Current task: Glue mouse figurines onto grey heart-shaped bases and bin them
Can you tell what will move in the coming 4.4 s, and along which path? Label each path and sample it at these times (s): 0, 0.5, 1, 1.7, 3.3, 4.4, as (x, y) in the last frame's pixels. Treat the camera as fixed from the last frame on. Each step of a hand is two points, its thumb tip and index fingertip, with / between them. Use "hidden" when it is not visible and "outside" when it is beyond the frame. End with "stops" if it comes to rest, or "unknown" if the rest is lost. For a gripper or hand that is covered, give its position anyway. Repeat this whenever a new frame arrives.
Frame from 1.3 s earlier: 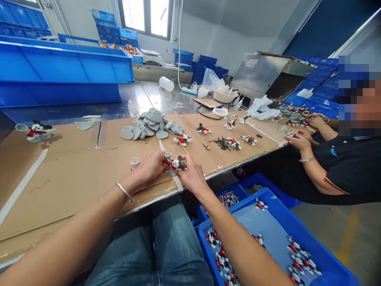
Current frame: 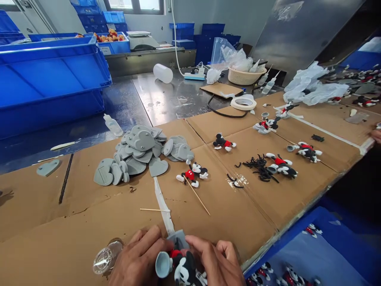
mouse figurine on grey heart-shaped base: (179, 262) (184, 258) (184, 248) (183, 248) (181, 249) (181, 253)
mouse figurine without base: (192, 175) (192, 175) (192, 175) (192, 175) (191, 175) (201, 144)
left hand: (166, 250)/(173, 255) (167, 246)/(173, 259) (165, 245)/(174, 257) (163, 250)/(171, 255) (162, 252)/(166, 256) (163, 249)/(170, 259)

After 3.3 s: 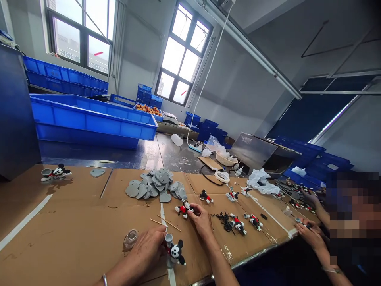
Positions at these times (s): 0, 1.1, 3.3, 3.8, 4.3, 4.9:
mouse figurine on grey heart-shaped base: (173, 249) (173, 252) (167, 249) (164, 247) (168, 246) (173, 248)
mouse figurine without base: (184, 210) (194, 192) stops
right hand: (188, 206)/(188, 205) (179, 273)/(177, 261) (167, 263)/(172, 259) (163, 263)/(169, 255) (168, 261)/(172, 258) (170, 253)/(172, 261)

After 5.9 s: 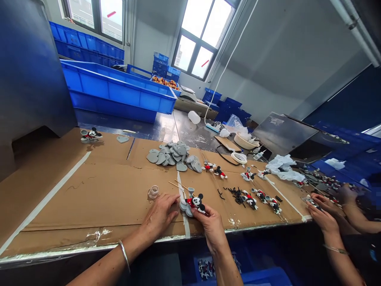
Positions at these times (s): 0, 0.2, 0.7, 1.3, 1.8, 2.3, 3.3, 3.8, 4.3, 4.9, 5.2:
mouse figurine on grey heart-shaped base: (192, 203) (197, 203) (215, 214) (215, 236) (205, 228) (223, 276) outside (204, 283) (198, 227) (221, 236) (215, 242)
left hand: (174, 213)/(182, 197) (174, 212)/(182, 199) (191, 213)/(196, 206) (207, 248)/(203, 218) (198, 227)/(207, 226) (214, 269)/(221, 257) outside/(205, 264) outside/(206, 260) (190, 234)/(189, 220) (199, 262)/(204, 234) (189, 250)/(207, 243)
right hand: (191, 207)/(191, 204) (199, 209)/(199, 205) (222, 220)/(217, 216) (208, 241)/(206, 229) (231, 239)/(212, 229) (216, 257)/(211, 252) (217, 278)/(211, 285) (210, 269)/(211, 281) (209, 264)/(218, 253) (234, 260)/(234, 250) (231, 274)/(229, 263)

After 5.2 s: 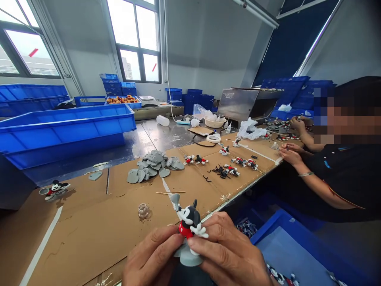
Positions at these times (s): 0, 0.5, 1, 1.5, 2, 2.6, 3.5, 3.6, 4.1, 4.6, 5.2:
mouse figurine on grey heart-shaped base: (188, 230) (187, 232) (190, 234) (189, 235) (192, 239) (193, 232) (195, 225) (192, 221) (196, 230) (195, 223) (197, 225)
left hand: (173, 248)/(185, 234) (174, 251)/(188, 243) (175, 250)/(188, 246) (168, 249)/(174, 275) (168, 252)/(175, 276) (174, 244)/(179, 262) (177, 244)/(189, 241) (177, 242)/(190, 240) (180, 246)/(194, 247) (185, 237)/(193, 238) (182, 238)/(195, 241)
right hand: (200, 249)/(189, 242) (200, 253)/(189, 242) (205, 248)/(191, 245) (200, 248)/(188, 247) (202, 256)/(194, 249) (205, 241)/(200, 245) (203, 240)/(202, 233) (206, 236)/(202, 231) (210, 237)/(202, 243) (209, 232)/(202, 236) (214, 232)/(205, 238)

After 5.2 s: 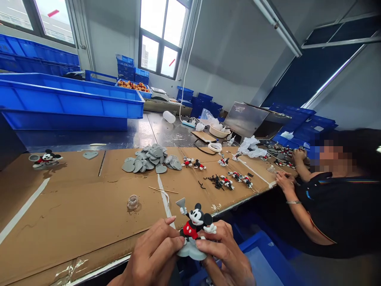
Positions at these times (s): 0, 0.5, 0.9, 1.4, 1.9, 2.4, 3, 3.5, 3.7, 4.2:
mouse figurine on grey heart-shaped base: (191, 230) (196, 233) (192, 229) (195, 235) (191, 239) (193, 246) (197, 231) (194, 234) (192, 238) (191, 240)
left hand: (173, 240)/(186, 247) (178, 246)/(190, 249) (180, 244)/(185, 241) (183, 250)/(183, 240) (180, 245)/(187, 237) (176, 256)/(187, 248) (187, 249)/(188, 243) (186, 247)/(189, 239) (184, 246)/(190, 234) (179, 248)/(188, 238)
right hand: (206, 242)/(198, 246) (206, 247)/(202, 248) (203, 241)/(198, 246) (208, 251)/(202, 257) (203, 255)/(197, 264) (203, 265)/(199, 270) (208, 246)/(203, 249) (207, 250)/(199, 254) (204, 258)/(195, 260) (204, 258)/(195, 263)

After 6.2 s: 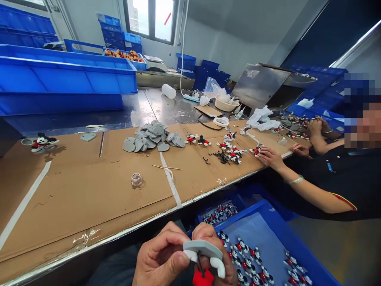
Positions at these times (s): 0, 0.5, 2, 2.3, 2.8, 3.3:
mouse figurine on grey heart-shaped base: (203, 269) (204, 267) (188, 256) (187, 263) (188, 262) (192, 266)
left hand: (185, 256)/(191, 250) (183, 258)/(191, 253) (170, 246)/(175, 240) (173, 251)/(177, 243) (174, 248)/(179, 243) (177, 255)/(186, 247)
right hand: (205, 261)/(193, 253) (204, 264)/(192, 257) (212, 235)/(205, 221) (209, 253)/(197, 237) (208, 268)/(194, 242) (212, 269)/(197, 245)

